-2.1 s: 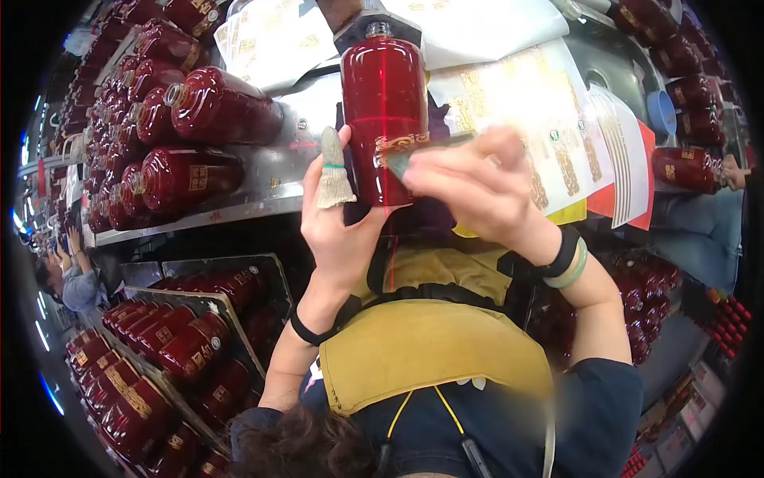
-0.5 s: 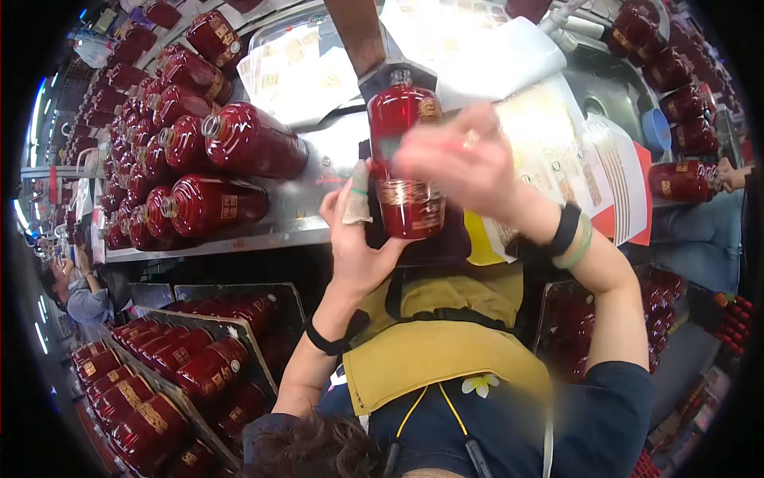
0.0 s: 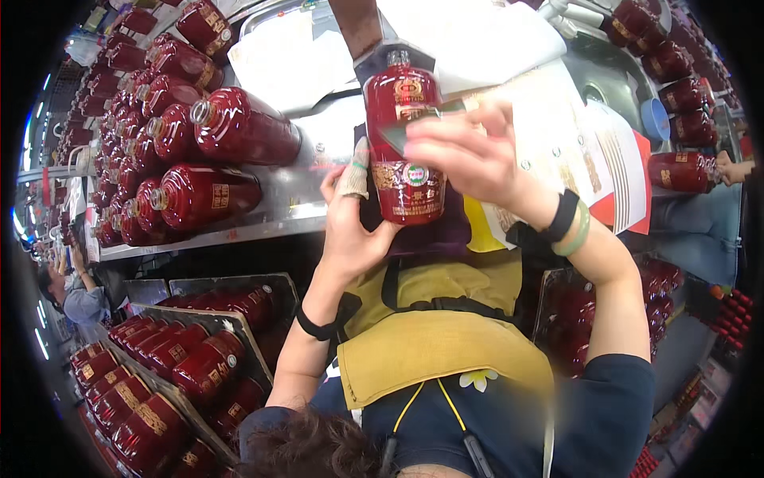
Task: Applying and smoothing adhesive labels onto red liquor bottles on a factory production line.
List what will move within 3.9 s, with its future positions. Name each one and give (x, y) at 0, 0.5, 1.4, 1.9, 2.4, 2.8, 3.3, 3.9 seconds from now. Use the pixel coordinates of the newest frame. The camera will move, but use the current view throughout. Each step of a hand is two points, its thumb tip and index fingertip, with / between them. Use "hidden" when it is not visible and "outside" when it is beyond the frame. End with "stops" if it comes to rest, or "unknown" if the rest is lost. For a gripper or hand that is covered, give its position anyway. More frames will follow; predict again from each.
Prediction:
dark green squeegee card: (403, 134) (474, 150) (484, 152) (494, 143) (415, 162) (481, 105) (400, 224) hidden
left hand: (398, 215)/(366, 148) (409, 216)/(419, 202) (391, 215)/(387, 197) (422, 207)/(446, 193) (420, 209)/(364, 140) (401, 210)/(415, 161) (399, 210)/(372, 172) (415, 209)/(358, 152)
right hand: (428, 159)/(413, 149) (472, 140)/(494, 113) (491, 140)/(502, 125) (502, 137)/(514, 115) (434, 169)/(421, 147) (476, 106)/(480, 87) (435, 220)/(415, 213) (441, 206)/(421, 198)

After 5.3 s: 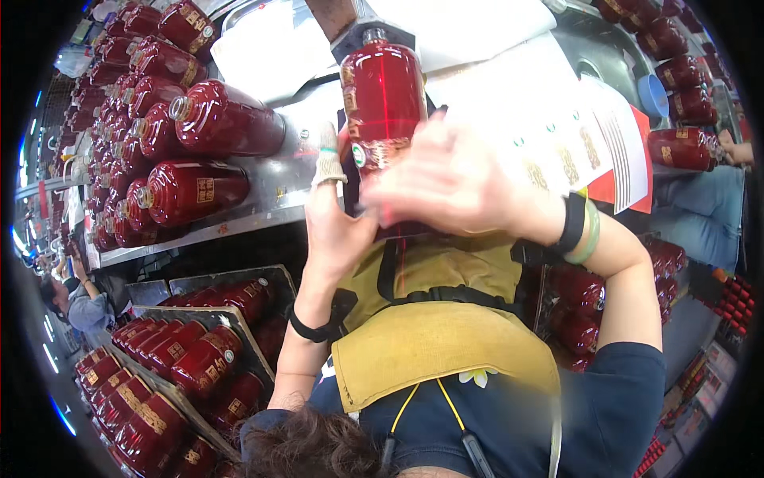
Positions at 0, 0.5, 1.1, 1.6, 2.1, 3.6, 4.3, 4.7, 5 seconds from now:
dark green squeegee card: hidden (398, 191) (443, 120) (378, 78) (481, 79) (448, 96) stops
square gold four-character label: hidden hidden hidden hidden hidden (388, 117) (396, 106) stops
left hand: (404, 201)/(343, 127) (382, 193)/(346, 140) (393, 191)/(339, 126) (396, 193)/(340, 129) (326, 89)/(308, 53) (376, 111)/(347, 72) (371, 93)/(352, 72) (368, 90)/(358, 72) (365, 87)/(359, 74)
right hand: (399, 201)/(378, 194) (429, 201)/(412, 195) (464, 132)/(456, 123) (384, 88)/(377, 63) (493, 71)/(484, 53) (398, 98)/(413, 56) stops

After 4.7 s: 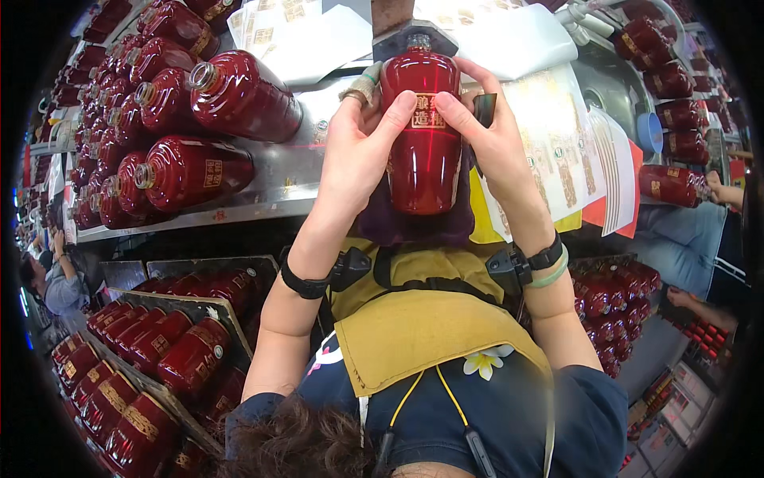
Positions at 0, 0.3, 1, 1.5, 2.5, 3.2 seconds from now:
dark green squeegee card: (483, 111) (485, 110) (471, 148) (452, 175) (507, 132) (472, 109)
left hand: (411, 94)/(392, 70) (408, 90)/(392, 72) (423, 113)/(387, 71) unknown
right hand: (436, 101)/(452, 64) (438, 100)/(452, 65) (478, 127)/(473, 104) (456, 154)/(458, 139) (504, 86)/(492, 76) (438, 100)/(449, 98)

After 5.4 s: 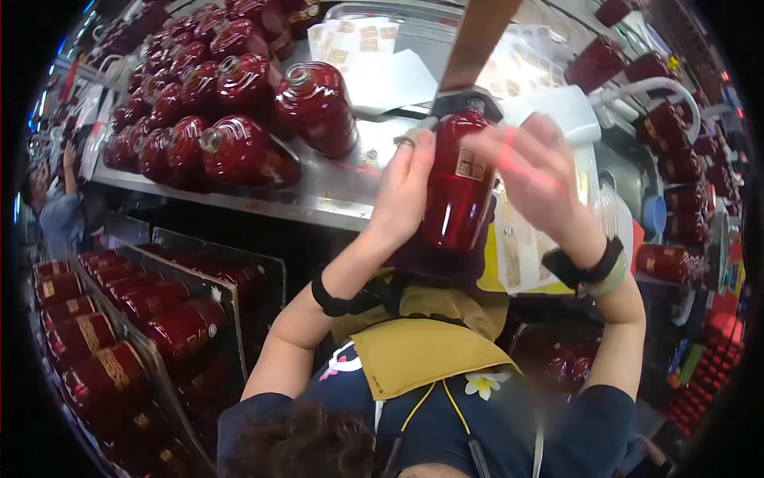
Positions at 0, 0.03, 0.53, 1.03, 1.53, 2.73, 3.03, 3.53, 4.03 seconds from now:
red glass liquor bottle: (458, 177) (462, 178) (450, 232) (303, 186) (300, 97) (304, 110) stops
red glass liquor bottle: (318, 109) (318, 109) (318, 109) (356, 102) (497, 202) (453, 173) (452, 176) (453, 179) (460, 183)
dark green squeegee card: hidden hidden (402, 59) (419, 91) (553, 229) hidden hidden hidden hidden
left hand: (421, 132)/(443, 137) (418, 135)/(444, 142) (479, 225)/(471, 177) (345, 201)/(260, 153) (334, 94)/(262, 71) (480, 197)/(452, 154) (470, 205)/(446, 151) (470, 205)/(439, 135) (474, 208)/(449, 143)
right hand: (481, 170)/(473, 154) (467, 187)/(458, 174) (350, 83)/(350, 32) (382, 87)/(382, 60) (513, 204)/(532, 183) (508, 145)/(503, 144) (506, 73)/(502, 70) (469, 48)/(481, 46) (469, 32)/(477, 33)

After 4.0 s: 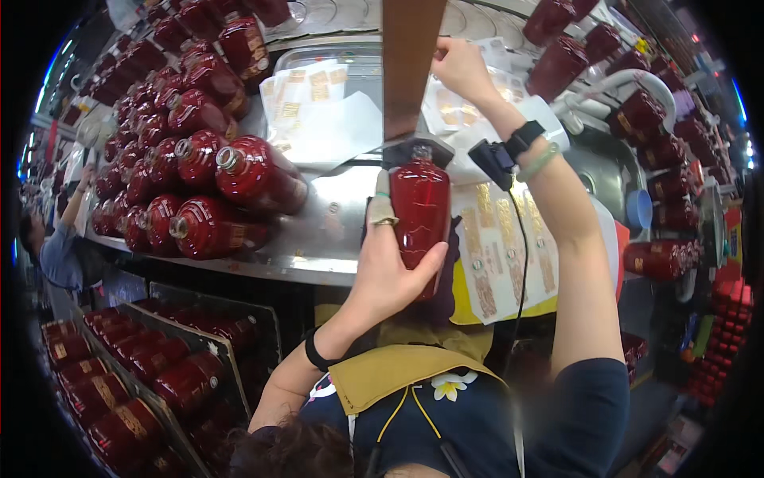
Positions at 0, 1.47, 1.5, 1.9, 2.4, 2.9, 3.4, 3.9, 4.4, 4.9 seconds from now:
red glass liquor bottle: (420, 225) (404, 221) (403, 222) (410, 223) (412, 227) stops
dark green squeegee card: hidden (441, 213) (441, 215) (468, 190) (468, 194) (468, 191) (474, 200) (467, 219) stops
left hand: (435, 249)/(402, 190) (347, 202)/(381, 171) (346, 202)/(382, 169) (423, 221)/(389, 167) (423, 226)/(388, 169) (424, 228)/(393, 175) (414, 216)/(390, 172) (405, 207)/(384, 170) (407, 207)/(386, 169) (403, 198)/(385, 166)
right hand: (416, 62)/(426, 61) (407, 210)/(437, 181) (404, 213)/(436, 180) (424, 181)/(441, 157) (421, 183)/(432, 164) (418, 183)/(433, 164) (430, 185)/(439, 162) (423, 211)/(441, 171) (423, 209)/(439, 172) (426, 199)/(437, 171)

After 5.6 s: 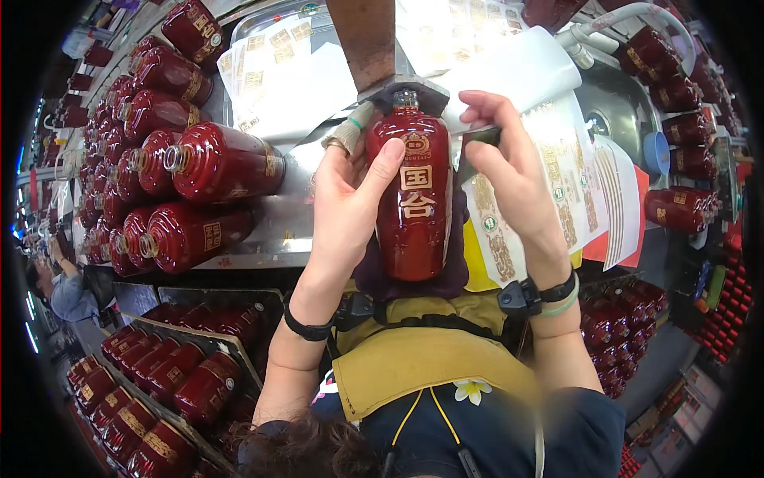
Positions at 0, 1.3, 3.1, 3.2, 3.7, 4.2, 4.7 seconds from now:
red glass liquor bottle: (411, 191) (414, 190) (379, 165) (403, 182) (407, 188) stops
dark green squeegee card: (480, 146) (476, 183) hidden hidden (466, 183) stops
tall gold emblem and two-character label: (417, 177) (417, 167) (370, 140) (396, 154) (413, 164) stops
left hand: (398, 141)/(376, 110) (412, 192)/(375, 134) (316, 147)/(344, 130) (346, 161)/(372, 139) (398, 183)/(372, 133) (395, 183)/(375, 135) (400, 179)/(374, 130)
right hand: (467, 131)/(462, 97) (421, 200)/(445, 129) (392, 158)/(411, 119) (418, 169)/(435, 127) (423, 188)/(440, 130) stops

